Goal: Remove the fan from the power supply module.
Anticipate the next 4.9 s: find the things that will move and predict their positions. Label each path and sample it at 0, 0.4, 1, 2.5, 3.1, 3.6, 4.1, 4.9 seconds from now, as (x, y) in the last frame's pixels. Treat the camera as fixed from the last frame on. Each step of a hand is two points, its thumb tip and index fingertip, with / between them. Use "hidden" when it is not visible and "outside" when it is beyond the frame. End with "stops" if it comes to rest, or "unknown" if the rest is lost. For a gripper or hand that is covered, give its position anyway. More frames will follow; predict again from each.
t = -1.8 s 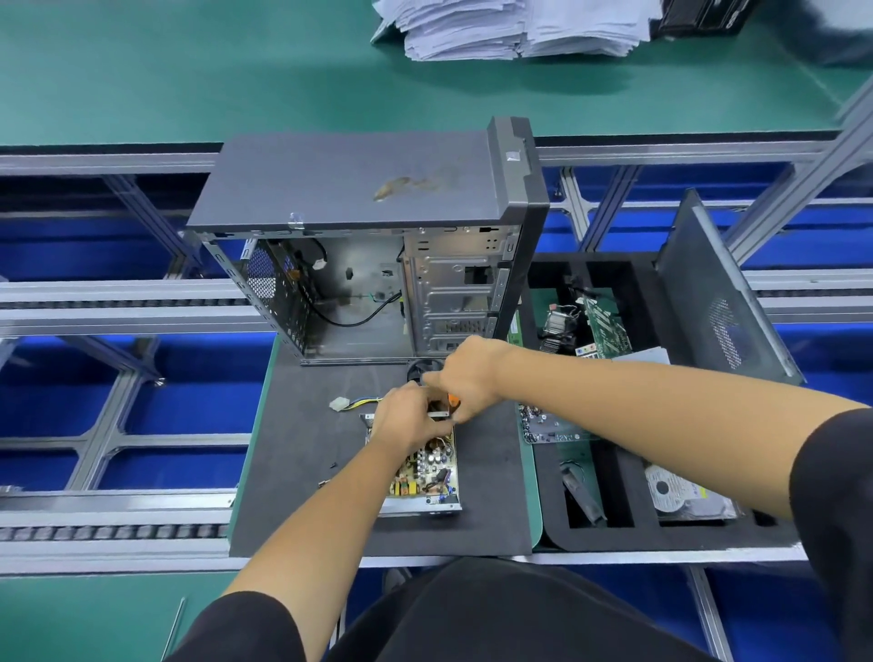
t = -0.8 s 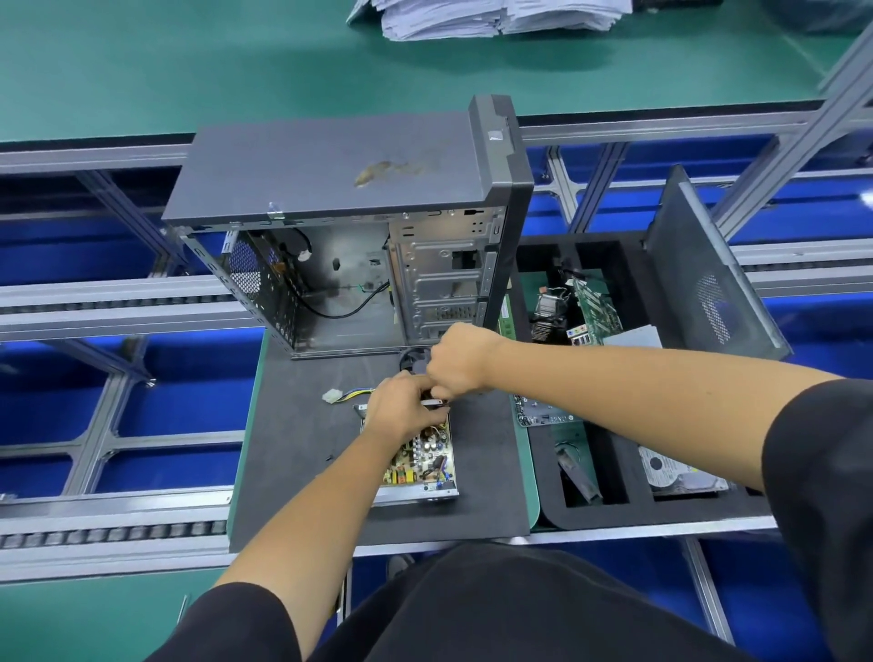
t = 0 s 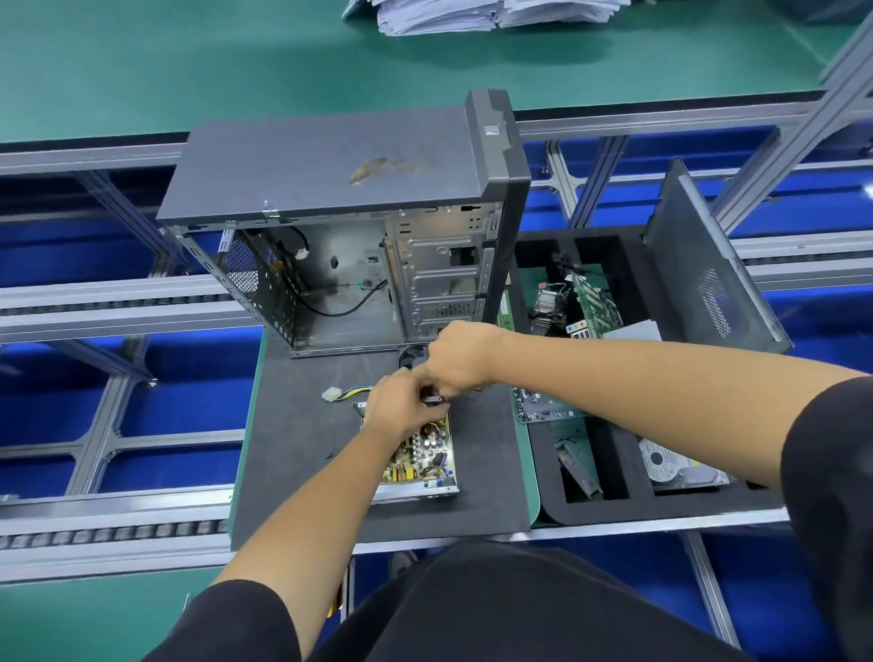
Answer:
left hand: (446, 405)/(435, 389) (446, 405)/(438, 387) (445, 404)/(438, 394) (458, 405)/(444, 395) (457, 406)/(445, 393) (452, 404)/(436, 393) (442, 425)/(440, 392) (370, 416)/(370, 404)
right hand: (438, 378)/(440, 367) (449, 381)/(440, 372) (436, 380)/(464, 371) (442, 374)/(447, 366) (446, 392)/(448, 387) (431, 384)/(435, 372) (443, 384)/(438, 370) (442, 385)/(446, 374)

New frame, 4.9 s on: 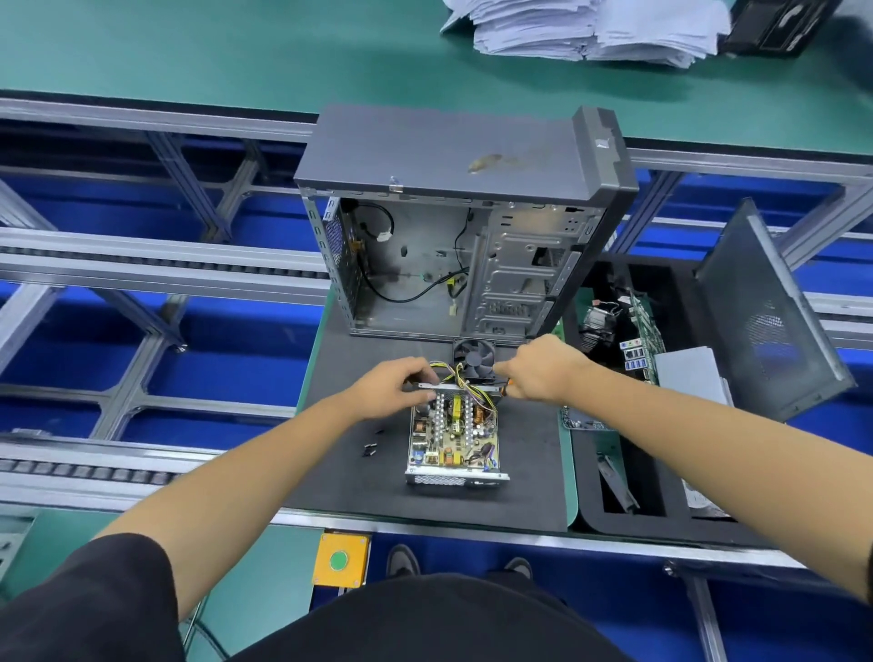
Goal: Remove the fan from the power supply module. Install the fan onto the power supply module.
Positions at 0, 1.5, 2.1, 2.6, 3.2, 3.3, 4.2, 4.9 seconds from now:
orange-handled screwdriver: (501, 389) (527, 413) (508, 416) stops
small black cooling fan: (473, 358) (473, 358) (468, 351) (503, 327) (439, 385) (437, 379) (443, 404) (437, 431)
left hand: (431, 396)/(432, 385) (449, 391)/(446, 370) (507, 373)/(513, 370) (475, 276)/(481, 282) (422, 323)/(415, 333) (433, 325)/(425, 338) (444, 420)/(461, 386) (438, 441)/(444, 421)
right hand: (506, 376)/(508, 367) (533, 434)/(532, 453) (525, 447)/(535, 441) (528, 379)/(542, 335) (465, 396)/(472, 372) (457, 390)/(475, 377) (503, 410)/(496, 406) (514, 428)/(508, 419)

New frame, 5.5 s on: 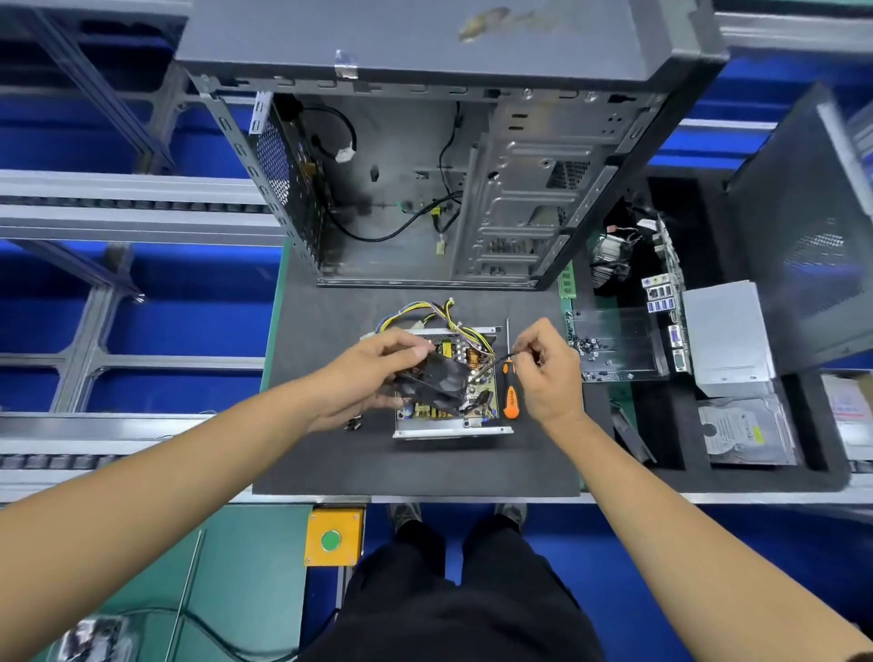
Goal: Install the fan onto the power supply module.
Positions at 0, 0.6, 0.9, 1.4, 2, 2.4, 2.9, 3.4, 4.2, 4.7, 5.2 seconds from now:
small black cooling fan: (434, 381) (438, 406) (450, 417) (435, 420) (447, 421) (449, 421) (449, 421) hidden hidden hidden hidden
left hand: (428, 354)/(432, 354) (427, 400)/(417, 417) (435, 419)/(430, 413) (424, 421)/(418, 411) (421, 403)/(429, 405) (522, 403)/(514, 362) (488, 390)/(491, 384) (497, 395)/(498, 384) (487, 389)/(489, 390) (484, 385)/(488, 396) (482, 397)/(484, 380)
right hand: (522, 353)/(518, 348) (523, 376)/(510, 374) (507, 388)/(501, 384) (507, 394)/(500, 389) (520, 385)/(504, 375) (501, 380)/(517, 363) (523, 376)/(513, 371) (524, 372)/(517, 366) (530, 363)/(518, 358) (522, 364)/(511, 361) (523, 363)/(514, 358)

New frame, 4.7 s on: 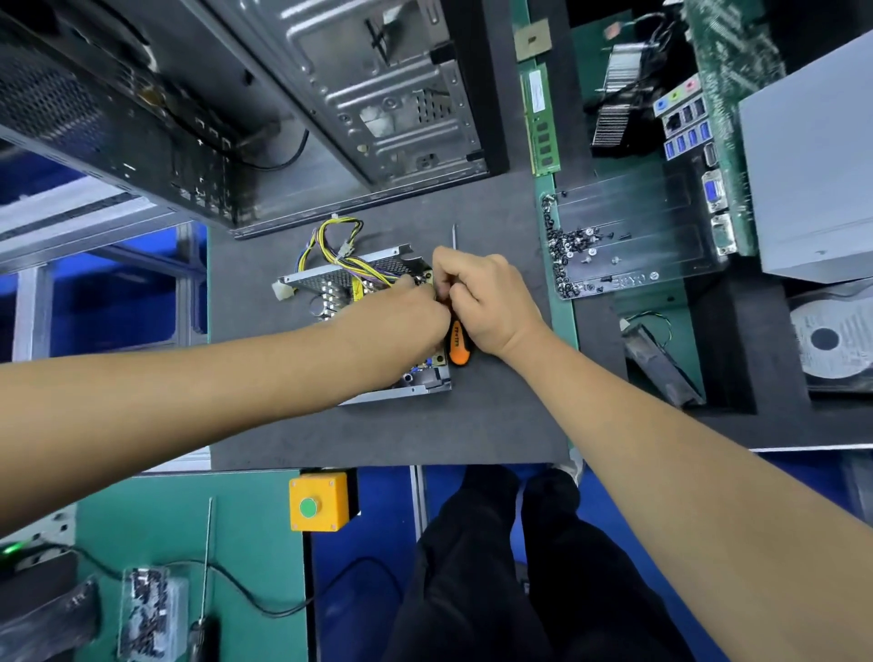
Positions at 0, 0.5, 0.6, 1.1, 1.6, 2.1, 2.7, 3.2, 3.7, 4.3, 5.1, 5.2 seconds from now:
left hand: (414, 327)/(414, 342) (417, 343)/(420, 319) (417, 346)/(419, 324) (419, 366)/(421, 358) (417, 363)/(415, 360) (420, 349)/(434, 334) (420, 344)/(413, 340) (421, 343)/(406, 333) (419, 362)/(411, 355) (416, 360)/(412, 357) (414, 365)/(417, 359) (420, 363)/(419, 353)
right hand: (461, 290)/(447, 288) (461, 289)/(449, 284) (460, 290)/(448, 285) (452, 303)/(436, 310) stops

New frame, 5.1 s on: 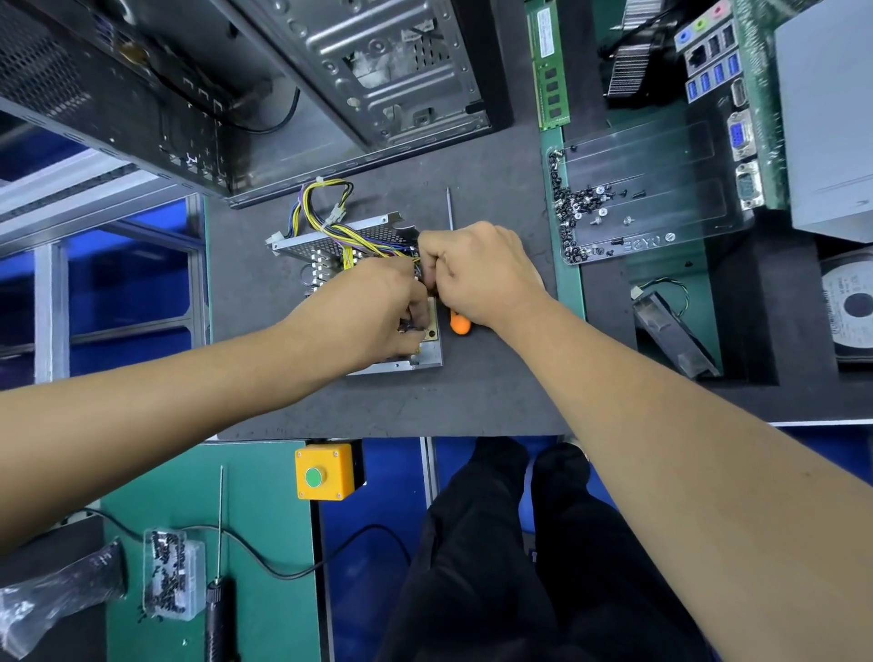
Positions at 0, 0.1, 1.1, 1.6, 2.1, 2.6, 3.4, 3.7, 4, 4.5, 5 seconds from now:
left hand: (411, 335)/(415, 329) (417, 334)/(416, 323) (421, 342)/(423, 329) (443, 343)/(438, 330) (432, 322)/(428, 305) (430, 326)/(434, 315) (413, 332)/(414, 325) (444, 338)/(433, 321) (418, 333)/(415, 331) (417, 323)/(410, 320) (410, 330)/(408, 310)

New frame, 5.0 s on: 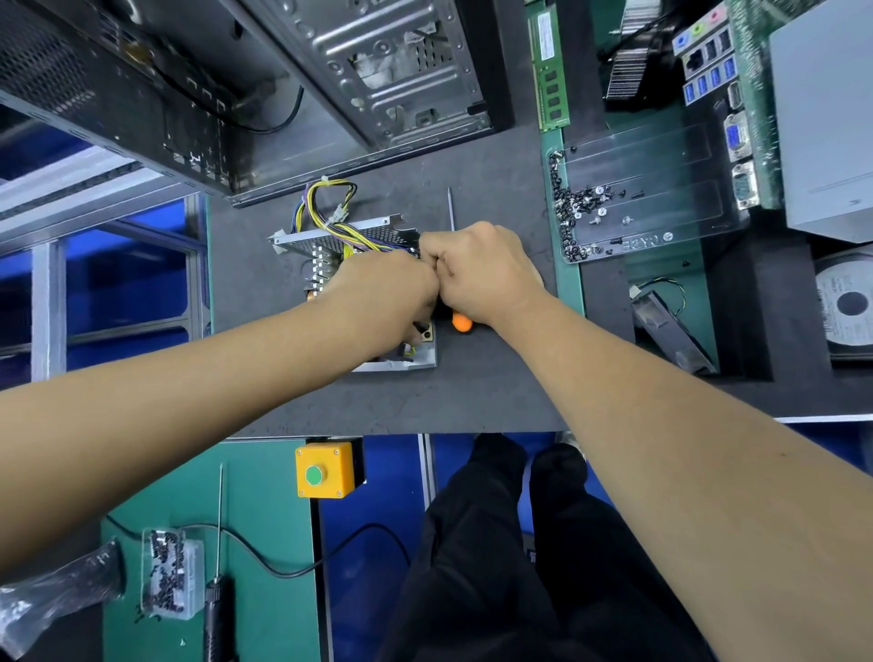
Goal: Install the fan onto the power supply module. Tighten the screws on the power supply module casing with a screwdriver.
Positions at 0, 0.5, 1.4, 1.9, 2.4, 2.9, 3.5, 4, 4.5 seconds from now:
orange-handled screwdriver: (461, 317) (461, 317) (461, 317) (461, 317) (461, 317) (454, 291) (497, 241) (404, 65) (295, 44)
open metal power supply module: (356, 295) (356, 295) (356, 295) (356, 295) (356, 295) (315, 294) (331, 256) (329, 237) (330, 239)
left hand: (412, 327)/(410, 308) (413, 314)/(419, 301) (394, 350)/(418, 344) (400, 341)/(415, 343) (393, 401)/(390, 344) (358, 291)/(334, 305) (367, 211)/(375, 228) (372, 174)/(375, 189) (373, 156)/(369, 177)
right hand: (453, 267)/(438, 277) (454, 264)/(445, 271) (452, 269)/(427, 282) (453, 273)/(431, 276) (455, 272)/(436, 261) (447, 305)/(440, 271) (488, 251)/(475, 240) outside outside

